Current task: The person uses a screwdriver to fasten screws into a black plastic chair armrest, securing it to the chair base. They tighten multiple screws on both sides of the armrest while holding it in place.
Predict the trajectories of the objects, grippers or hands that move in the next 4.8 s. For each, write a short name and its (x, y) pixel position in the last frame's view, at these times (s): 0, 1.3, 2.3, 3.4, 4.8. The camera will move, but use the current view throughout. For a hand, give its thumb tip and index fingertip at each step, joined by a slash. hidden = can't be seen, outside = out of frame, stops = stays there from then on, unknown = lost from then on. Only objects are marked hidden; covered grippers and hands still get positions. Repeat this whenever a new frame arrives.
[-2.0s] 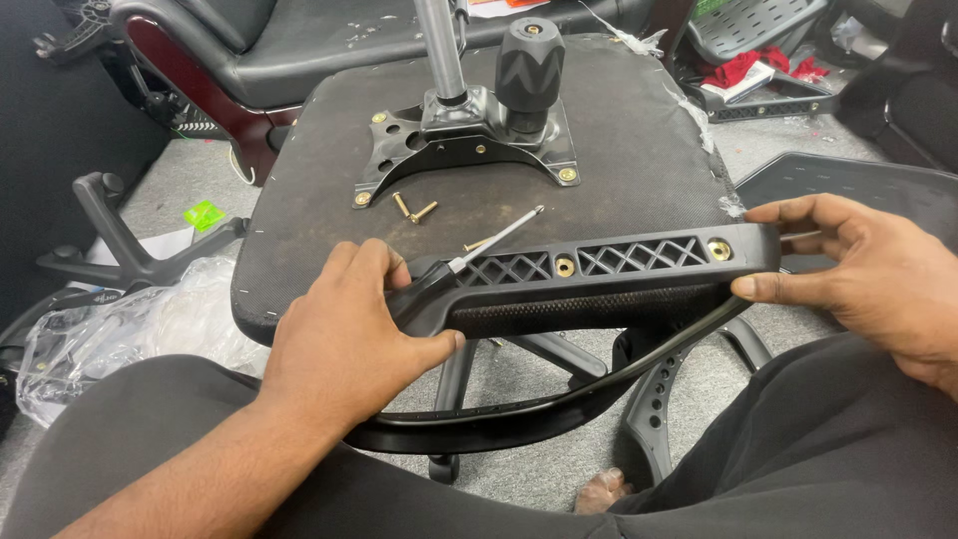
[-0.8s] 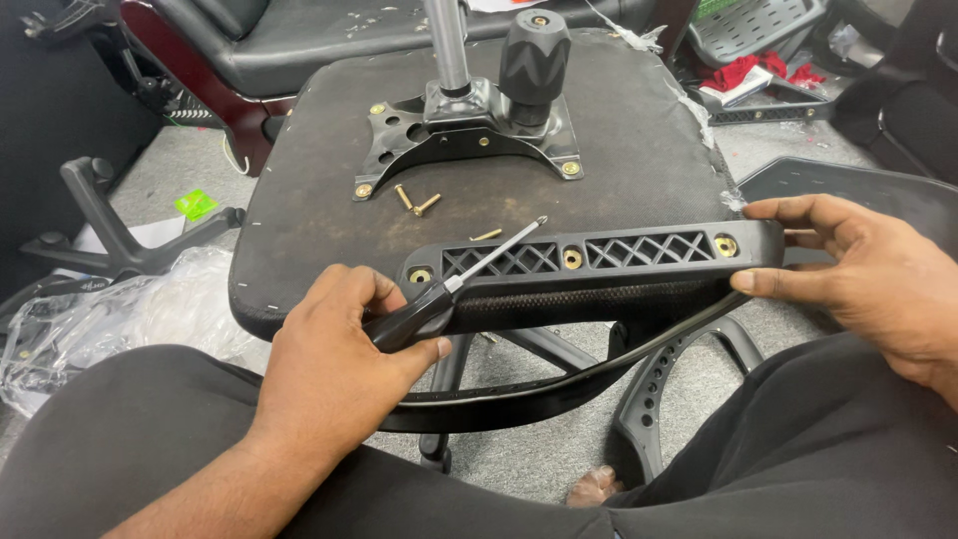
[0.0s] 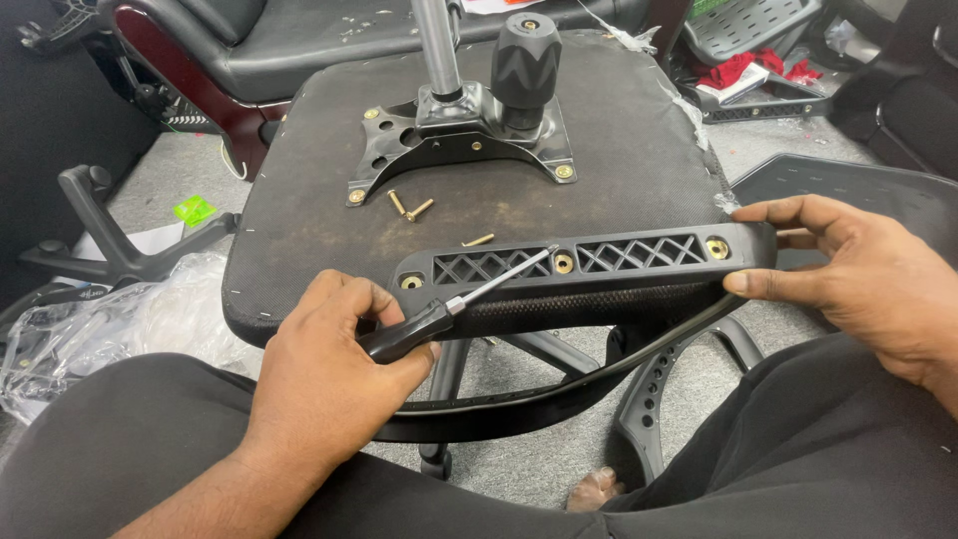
black-handled screwdriver: (452, 307) (455, 281) (453, 299) (515, 281) (799, 211)
left hand: (428, 343)/(389, 329) (444, 316)/(389, 313) (443, 336)/(384, 322) (504, 325)/(446, 326) (542, 193)/(531, 196)
right hand: (735, 284)/(743, 225) (741, 253)/(753, 208) (717, 291)/(724, 227) (725, 277)/(736, 207) (739, 171)/(740, 155)

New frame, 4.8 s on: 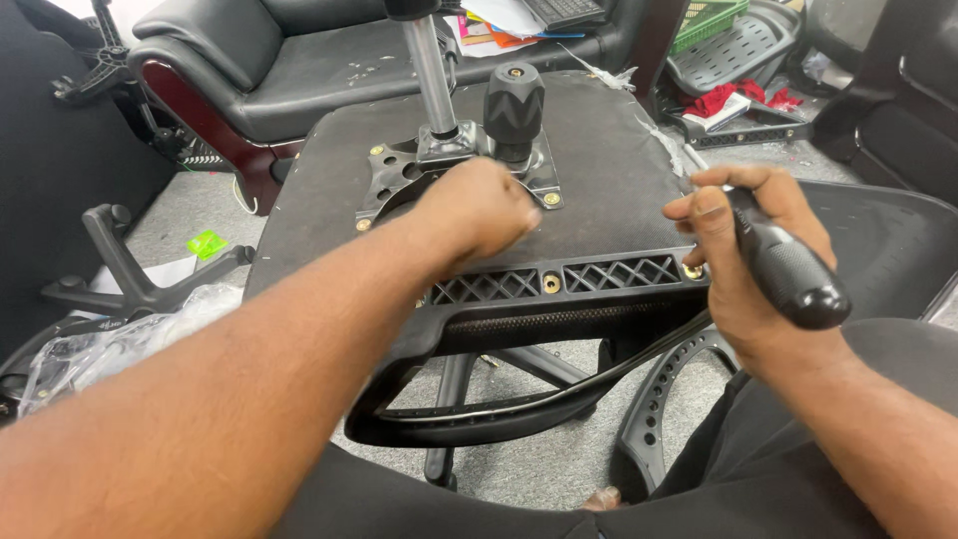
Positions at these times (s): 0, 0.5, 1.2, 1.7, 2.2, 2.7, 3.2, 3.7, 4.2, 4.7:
black-handled screwdriver: (753, 232) (779, 228) (757, 246) (743, 248) (739, 251) (714, 262) (722, 260) (857, 232) (849, 154) (796, 140)
brass screw: hidden (696, 200) (685, 259) (687, 259) (688, 259) (687, 261) (685, 264) (689, 262) stops
left hand: (530, 218)/(520, 221) (688, 198)/(678, 187) (682, 293)/(657, 249) (677, 308)/(660, 246) (674, 302)/(654, 247) (666, 299)/(650, 248) (672, 299)/(655, 249) (687, 308)/(657, 251) (700, 266)/(693, 249) (696, 266)/(692, 252)
right hand: (697, 198)/(701, 183) (709, 213)/(727, 189) (698, 250)/(707, 236) (690, 254)/(699, 234) (686, 266)/(692, 238) (672, 261)/(675, 245) (688, 255)/(687, 237) (815, 179)/(776, 198) outside/(901, 106) (812, 118)/(821, 71)

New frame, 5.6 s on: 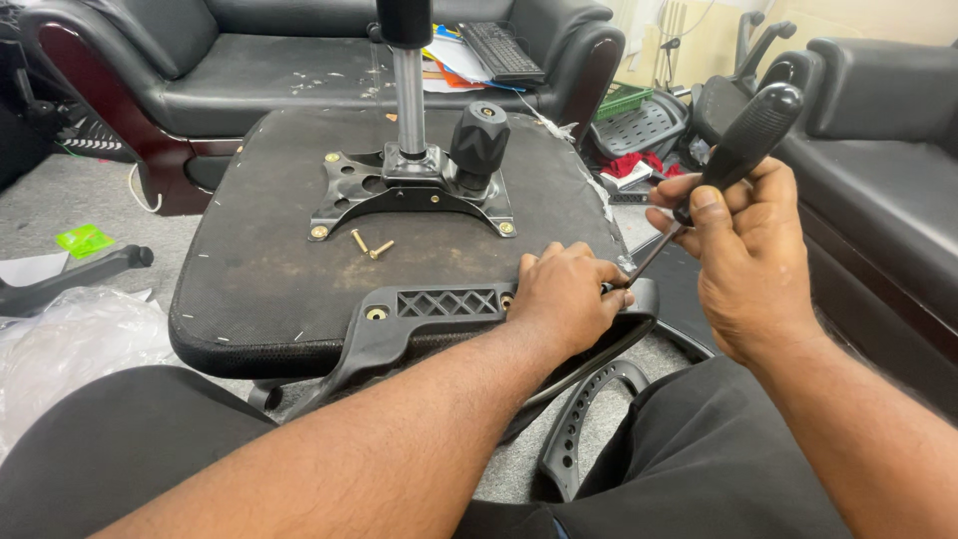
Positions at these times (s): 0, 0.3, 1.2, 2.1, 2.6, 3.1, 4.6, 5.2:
black-handled screwdriver: (696, 201) (689, 196) (703, 209) (694, 198) (693, 191) (690, 197) (698, 220) (687, 216)
black plastic chair armrest: (470, 314) (472, 314) (471, 316) (472, 315) (476, 309) (469, 311) (451, 322) (456, 320)
brass screw: (621, 289) (622, 291) hidden (615, 294) (618, 280) (619, 285) (613, 318) (615, 316)
left hand: (632, 300)/(622, 286) (633, 304)/(621, 289) (632, 298)/(621, 284) (636, 330)/(608, 286) (637, 317)/(603, 277) (635, 323)/(591, 283) (630, 356)/(594, 301) (626, 348)/(617, 288)
right hand: (703, 188)/(716, 161) (683, 199)/(692, 149) (663, 210)/(691, 188) (690, 190)/(684, 167) (689, 191)/(685, 170) (687, 193)/(686, 167) (697, 212)/(704, 131) (674, 218)/(676, 180)

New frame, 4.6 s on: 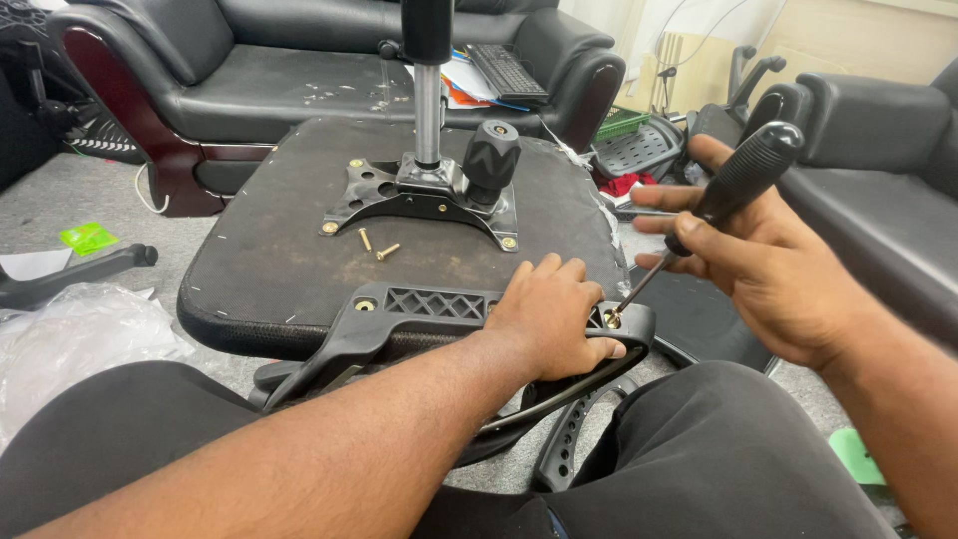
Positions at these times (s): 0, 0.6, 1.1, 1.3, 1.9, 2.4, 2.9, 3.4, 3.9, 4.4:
black-handled screwdriver: (692, 229) (681, 225) (684, 230) (677, 236) (677, 237) (672, 238) (666, 235) (670, 237) (669, 234) (694, 247)
left hand: (625, 356)/(593, 304) (621, 350)/(615, 293) (637, 309)/(623, 299) (627, 307)/(619, 300) (626, 303)/(624, 293) (631, 303)/(624, 290) (628, 348)/(609, 290) (631, 337)/(595, 295) (629, 345)/(597, 302) (634, 350)/(600, 305)
right hand: (690, 221)/(699, 150) (669, 226)/(673, 192) (647, 233)/(670, 212) (683, 227)/(736, 117) (704, 192)/(728, 109) (715, 197)/(726, 133) (705, 210)/(715, 137) (689, 212)/(730, 136) (713, 198)/(717, 121) (850, 117)/(750, 175)

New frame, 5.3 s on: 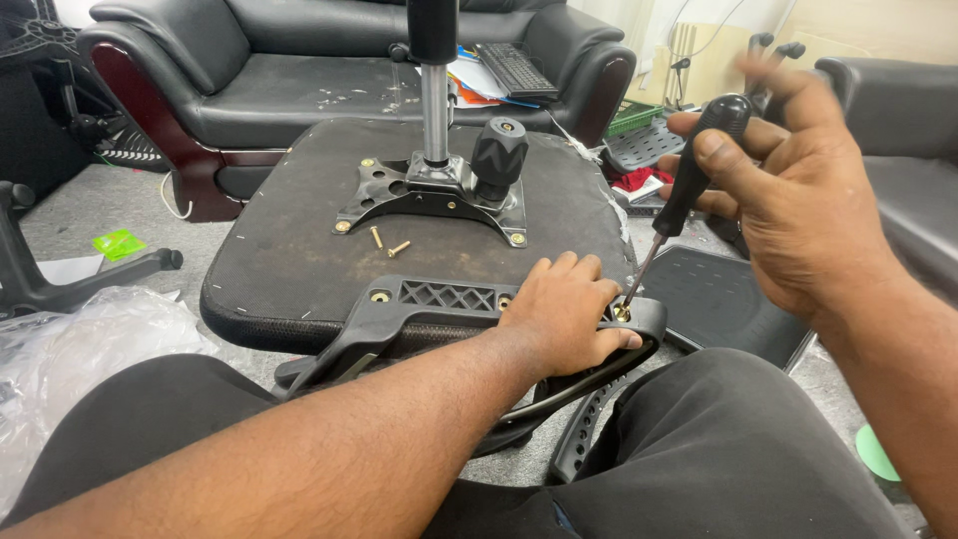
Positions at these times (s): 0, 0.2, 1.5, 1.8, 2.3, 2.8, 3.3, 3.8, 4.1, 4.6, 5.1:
black-handled screwdriver: (672, 217) (691, 211) (647, 299) (648, 300) (724, 261) (708, 284) (700, 287) (672, 289) (654, 291) stops
brass screw: (621, 311) (622, 312) hidden (624, 323) (669, 273) (647, 301) (637, 305) (628, 312) hidden hidden hidden
left hand: (641, 344)/(607, 298) (641, 345)/(610, 298) (626, 344)/(593, 300) (636, 356)/(589, 302) (634, 360)/(591, 299) (633, 359)/(596, 302) (632, 354)/(597, 298) (628, 358)/(594, 303) (626, 361)/(594, 305) stops
right hand: (711, 142)/(738, 68) (766, 120)/(756, 68) (617, 313)/(643, 314) (636, 330)/(632, 314) (675, 273)/(679, 258) (653, 302)/(659, 295) (648, 306)/(656, 304) (631, 315)/(635, 306) (617, 320)/(629, 310) (614, 312)/(633, 313) (609, 309)/(630, 313)

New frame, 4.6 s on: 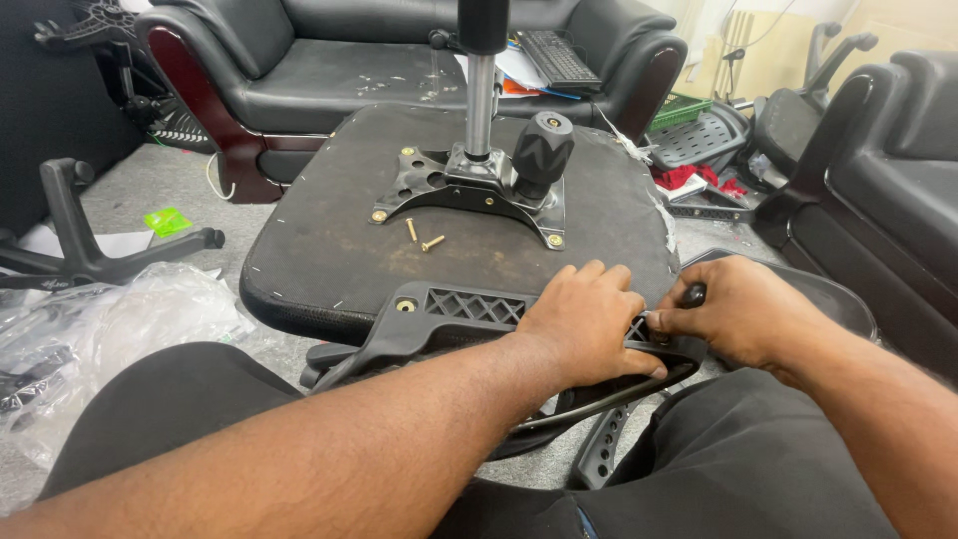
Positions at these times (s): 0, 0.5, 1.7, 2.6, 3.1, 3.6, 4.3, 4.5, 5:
black-handled screwdriver: (695, 295) (693, 295) (773, 357) (770, 352) (716, 298) (797, 340) (756, 227) (751, 228) (726, 223)
left hand: (661, 381)/(627, 316) (662, 378)/(624, 320) (673, 365)/(632, 314) (673, 355)/(630, 302) (670, 360)/(630, 300) (669, 319)/(660, 309) stops
right hand: (648, 323)/(668, 324) (643, 318)/(665, 324) (665, 312)/(682, 313) (672, 312)/(675, 314) (659, 314)/(677, 310) (716, 280)/(698, 268) (808, 132)/(826, 104) (797, 131)/(815, 103) (773, 146)/(776, 67)

